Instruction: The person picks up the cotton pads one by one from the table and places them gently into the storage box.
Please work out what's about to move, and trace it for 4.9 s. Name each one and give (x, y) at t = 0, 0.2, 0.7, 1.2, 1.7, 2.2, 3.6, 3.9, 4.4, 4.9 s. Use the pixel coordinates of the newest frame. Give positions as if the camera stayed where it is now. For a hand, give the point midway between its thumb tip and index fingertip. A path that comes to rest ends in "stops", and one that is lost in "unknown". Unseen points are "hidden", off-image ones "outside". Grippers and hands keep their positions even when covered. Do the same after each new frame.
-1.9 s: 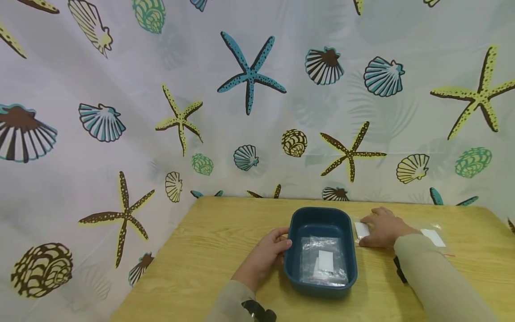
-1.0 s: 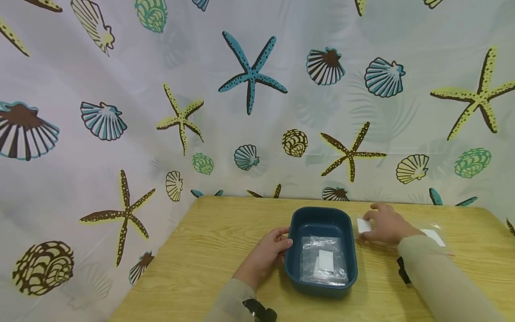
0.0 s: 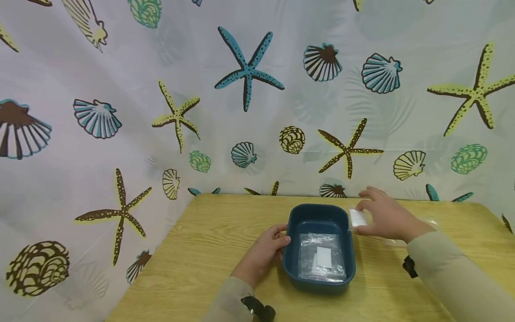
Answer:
cotton pad in clear zip bag: (358, 219) (354, 220) (337, 228) (322, 234) (318, 239) (317, 246) stops
right hand: (332, 216) (328, 217) (313, 223) (300, 229) (296, 233) (300, 232) (340, 221) (349, 222) (363, 223) (366, 223)

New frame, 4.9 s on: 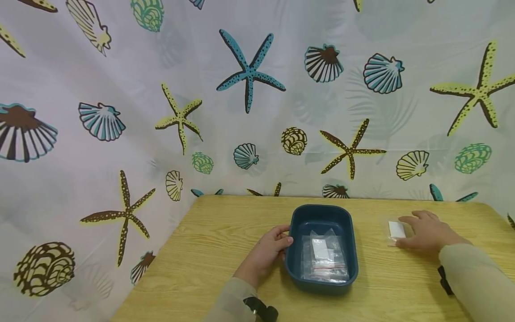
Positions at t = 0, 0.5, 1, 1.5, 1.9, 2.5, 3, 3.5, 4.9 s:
cotton pad in clear zip bag: (396, 230) (396, 231) (395, 233) (397, 234) (395, 231) (382, 229) (366, 226) (347, 229) (327, 237)
right hand: (369, 224) (367, 224) (366, 228) (368, 231) (365, 229) (353, 226) (338, 223) (322, 224) (306, 228)

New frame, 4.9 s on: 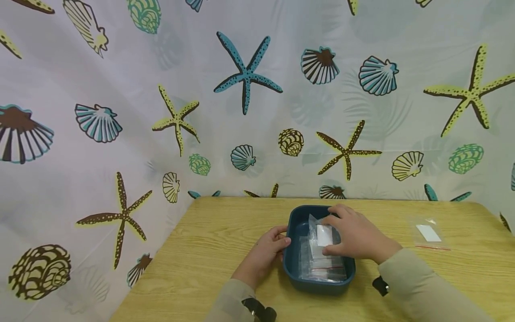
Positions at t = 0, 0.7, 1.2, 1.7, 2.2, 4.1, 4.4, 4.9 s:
cotton pad in clear zip bag: (324, 237) (324, 251) stops
right hand: (303, 229) (317, 226) (341, 221) (372, 218) (393, 223) (397, 232) stops

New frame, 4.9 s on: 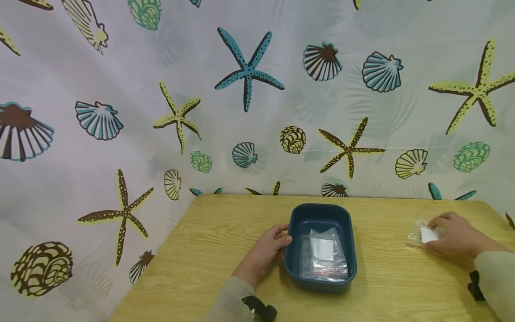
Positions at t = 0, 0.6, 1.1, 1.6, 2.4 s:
cotton pad in clear zip bag: (426, 234) (412, 231) (388, 224) (355, 226) hidden
right hand: (397, 230) (380, 228) (358, 221) (330, 223) unknown

